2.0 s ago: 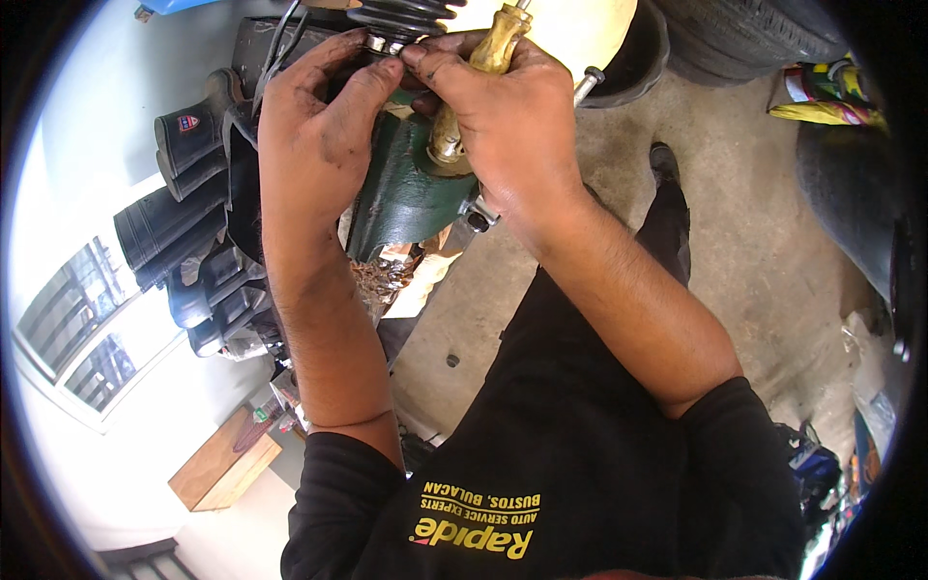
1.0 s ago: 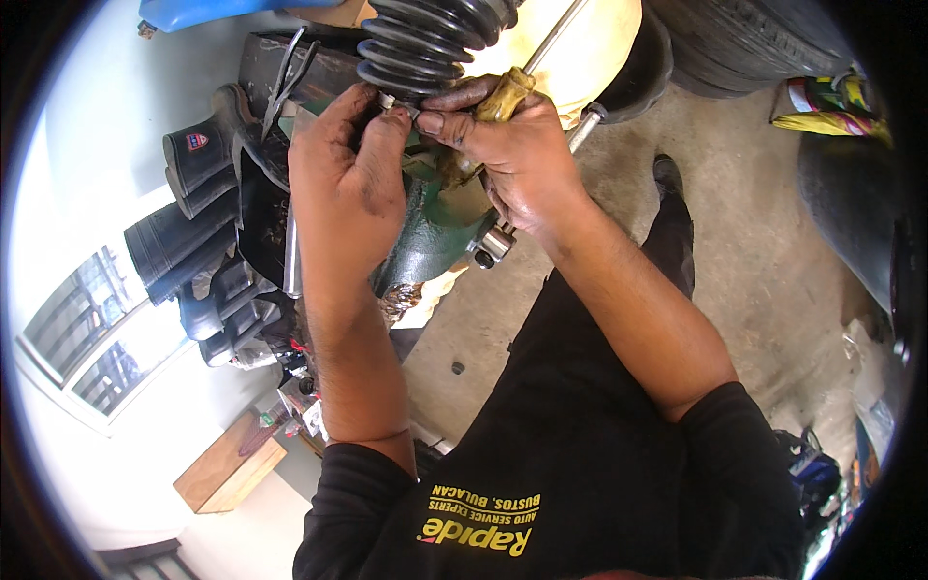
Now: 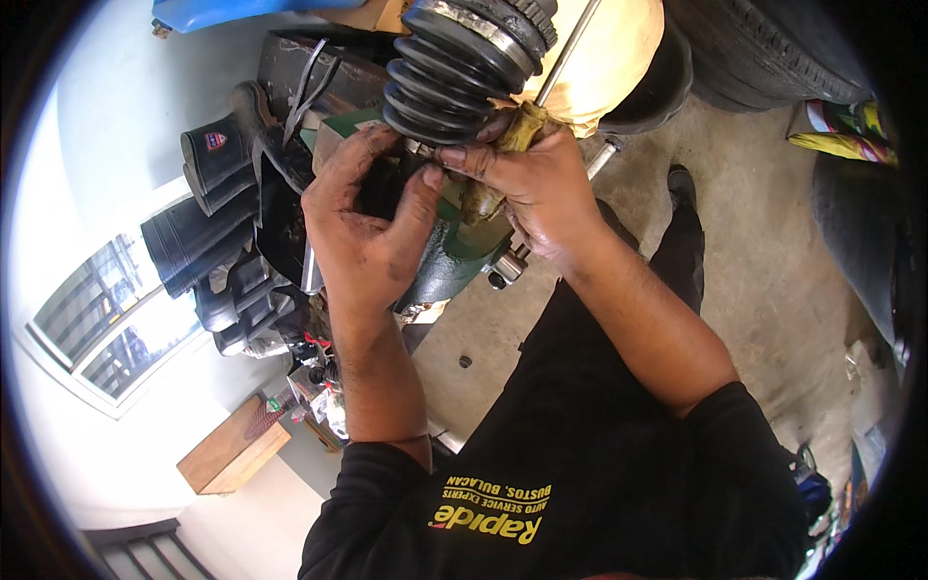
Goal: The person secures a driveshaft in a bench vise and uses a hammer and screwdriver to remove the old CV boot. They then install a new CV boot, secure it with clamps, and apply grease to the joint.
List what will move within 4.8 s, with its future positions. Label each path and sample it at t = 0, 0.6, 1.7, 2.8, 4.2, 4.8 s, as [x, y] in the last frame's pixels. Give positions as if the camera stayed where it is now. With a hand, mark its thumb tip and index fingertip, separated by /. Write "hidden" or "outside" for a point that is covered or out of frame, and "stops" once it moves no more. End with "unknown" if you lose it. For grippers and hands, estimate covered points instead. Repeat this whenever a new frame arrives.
yellow-handled screwdriver: [528, 123] [548, 136] [542, 124] [542, 115] [598, 117] outside
left hand: [427, 173]/[405, 139] [448, 180]/[405, 119] [435, 177]/[398, 137] [448, 165]/[400, 127] [450, 157]/[406, 128] [451, 132]/[426, 124]
right hand: [446, 155]/[446, 125] [452, 157]/[457, 137] [452, 153]/[452, 132] [454, 147]/[453, 126] [538, 154]/[537, 142] [521, 46]/[371, 13]

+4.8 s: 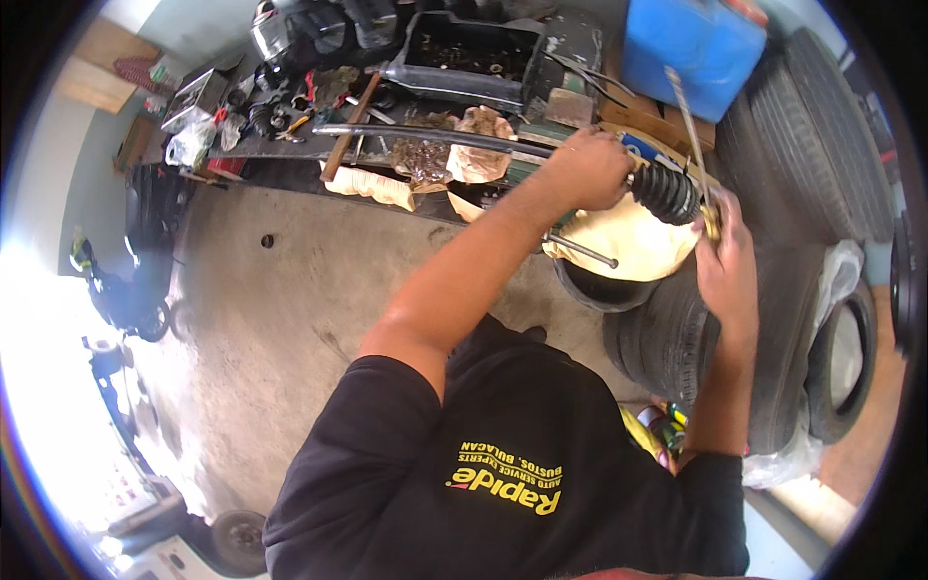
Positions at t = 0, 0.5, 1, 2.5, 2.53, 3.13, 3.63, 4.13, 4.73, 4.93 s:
yellow-handled screwdriver: [708, 206] [576, 144] [481, 116] [481, 116] [481, 116] [481, 116] [481, 116] hidden hidden hidden
wooden-handled ball-peen hammer: [352, 123] [352, 123] [352, 123] [357, 119] [355, 119] [301, 76] [504, 277] [547, 230] stops
left hand: [623, 188]/[617, 173] [634, 177]/[647, 154] [646, 201]/[650, 181] [347, 169]/[349, 173] [349, 166]/[352, 169] [299, 161]/[300, 144] [396, 238]/[420, 224] [622, 160]/[636, 166] stops
right hand: [699, 227]/[704, 190] [492, 97]/[472, 89] [489, 69]/[487, 51] [447, 295]/[460, 286] [436, 290]/[449, 281] [303, 182]/[331, 165] [514, 263]/[529, 250] [561, 227]/[571, 230] [564, 229]/[578, 232] [564, 228]/[579, 234]

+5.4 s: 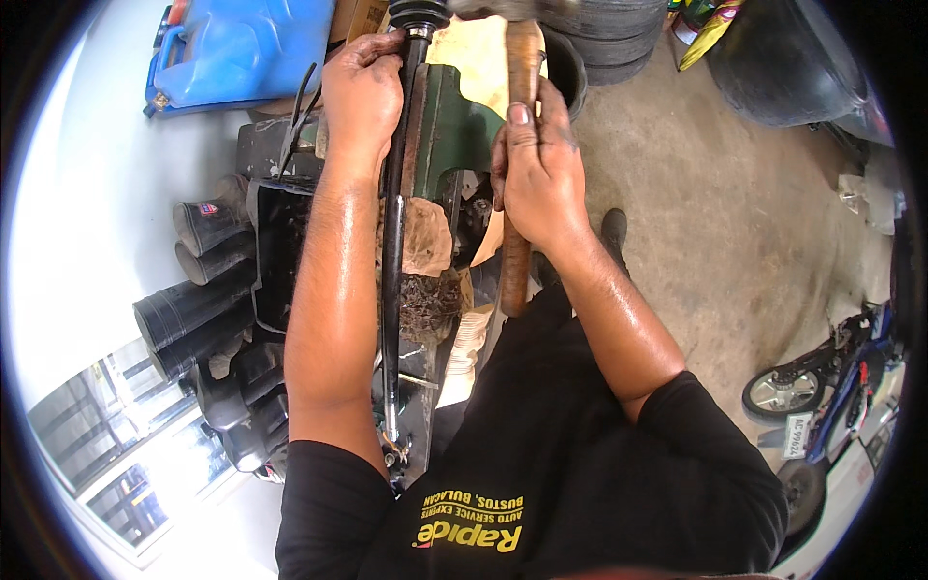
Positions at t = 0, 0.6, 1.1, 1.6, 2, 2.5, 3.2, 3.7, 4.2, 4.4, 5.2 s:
wooden-handled ball-peen hammer: [521, 130] [534, 172] [513, 173] [505, 168] [500, 158] [563, 145] [727, 45] outside outside outside outside
left hand: [393, 57]/[403, 36] [392, 50]/[396, 36] [403, 42]/[393, 40] [400, 47]/[393, 44] [385, 59]/[389, 44] [429, 42]/[399, 43] [410, 65]/[392, 68] [428, 60]/[393, 59] [436, 53]/[407, 66] [437, 53]/[411, 69] [435, 53]/[410, 61]
right hand: [498, 109]/[506, 89] [534, 114]/[512, 108] [509, 102]/[482, 112] [508, 108]/[480, 107] [495, 109]/[476, 103] [556, 115]/[546, 96] [725, 55]/[705, 30] [607, 1]/outside [533, 19]/outside [534, 15]/outside [537, 12]/outside

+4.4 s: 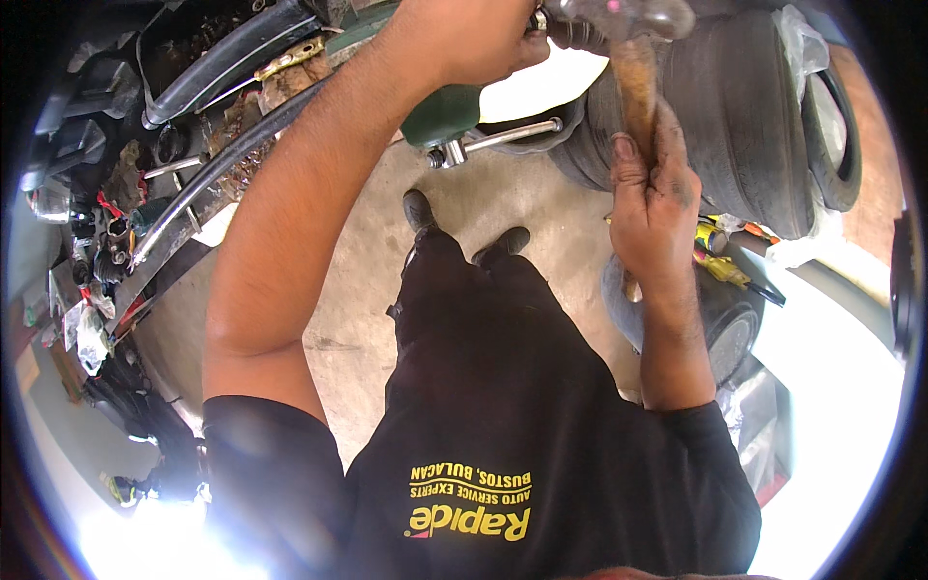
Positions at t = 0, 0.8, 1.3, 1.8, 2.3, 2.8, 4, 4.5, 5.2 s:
wooden-handled ball-peen hammer: [638, 123] [643, 124] [633, 114] [626, 109] [636, 120] [640, 131] [624, 260] [612, 245] [679, 195]
left hand: [527, 46]/[496, 23] [527, 44]/[507, 19] [529, 44]/[506, 18] [526, 42]/[507, 14] [528, 46]/[505, 15] [527, 44]/[506, 16] [516, 39]/[503, 4] [529, 44]/[511, 13] [515, 42]/[504, 1]
right hand: [609, 137]/[633, 93] [613, 137]/[631, 89] [602, 132]/[626, 82] [603, 131]/[630, 89] [597, 131]/[620, 96] [591, 126]/[614, 93] [617, 255]/[623, 246] [603, 244]/[611, 229] [673, 197]/[669, 160]

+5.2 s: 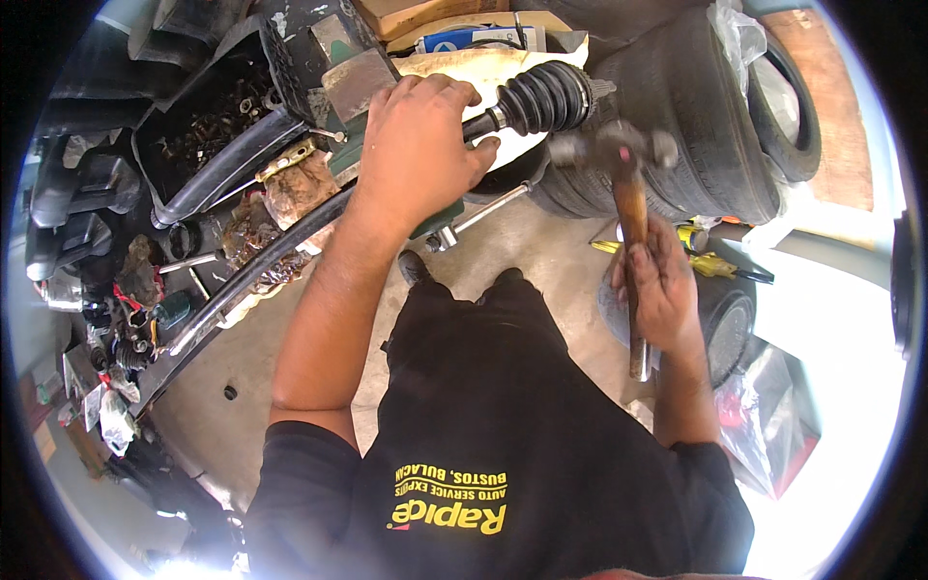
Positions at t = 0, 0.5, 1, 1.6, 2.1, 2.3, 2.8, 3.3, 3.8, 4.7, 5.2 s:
wooden-handled ball-peen hammer: [634, 239] [609, 122] [615, 86] [606, 78] [589, 73] [584, 67] [598, 77] [606, 89] [627, 96] [585, 234] [596, 204]
left hand: [481, 139]/[467, 102] [554, 241]/[534, 182] [590, 176]/[511, 100] [583, 179]/[504, 108] [554, 165]/[516, 101] [555, 160]/[514, 97] [552, 150]/[514, 90] [553, 152]/[521, 86] [572, 172]/[510, 93] [515, 94]/[525, 70] [515, 90]/[520, 76]
right hand: [628, 244]/[622, 210] [614, 133]/[592, 77] [625, 103]/[588, 48] [623, 88]/[560, 51] [620, 92]/[550, 60] [618, 89]/[542, 61] [615, 88]/[556, 33] [618, 114]/[584, 56] [629, 124]/[608, 60] [571, 234]/[596, 176] [580, 196]/[601, 146]

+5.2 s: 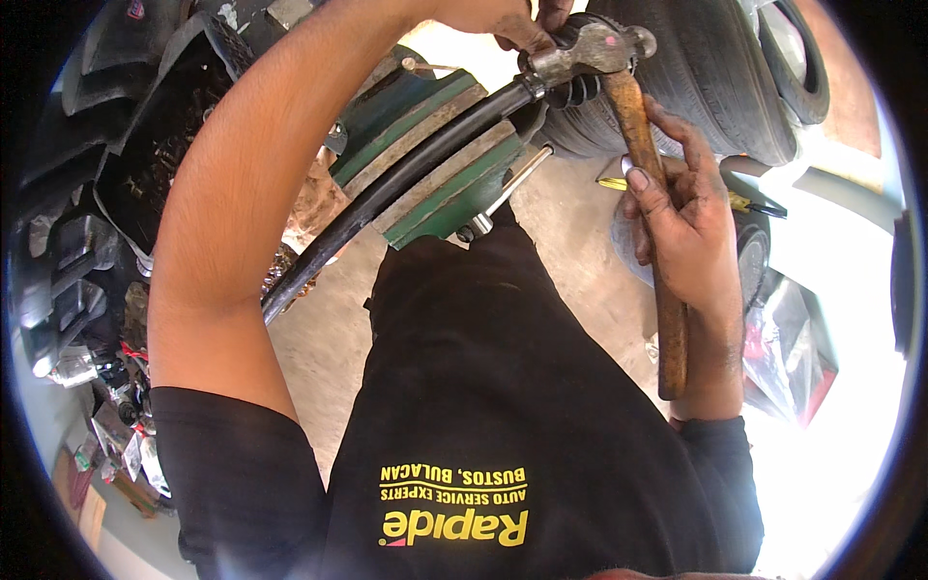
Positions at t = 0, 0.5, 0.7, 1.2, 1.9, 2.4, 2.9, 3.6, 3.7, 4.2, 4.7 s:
wooden-handled ball-peen hammer: [651, 181] [663, 171] [663, 173] [663, 173] [675, 228] [627, 223] [655, 192] [622, 123] [618, 112] [636, 112] [642, 36]
pale yellow sack: [471, 58] [471, 58] [471, 58] [471, 58] [471, 58] [471, 58] [471, 58] [471, 58] [534, 9] [524, 24] [528, 25]
left hand: [538, 48]/[540, 30] [552, 52]/[545, 34] [554, 51]/[546, 34] [552, 50]/[545, 34] [498, 46]/[491, 25] [651, 215]/[636, 186] [630, 174]/[621, 157] [574, 92]/[568, 83] [556, 67]/[536, 54] [527, 60]/[495, 45] [522, 69]/[496, 52]
right hand: [635, 175]/[649, 113] [643, 171]/[656, 108] [646, 175]/[663, 110] [647, 171]/[663, 103] [658, 231]/[681, 203] [629, 237]/[630, 214] [657, 204]/[656, 183] [631, 135]/[621, 116] [626, 123]/[616, 103] [643, 121]/[633, 102] [633, 46]/[633, 23]

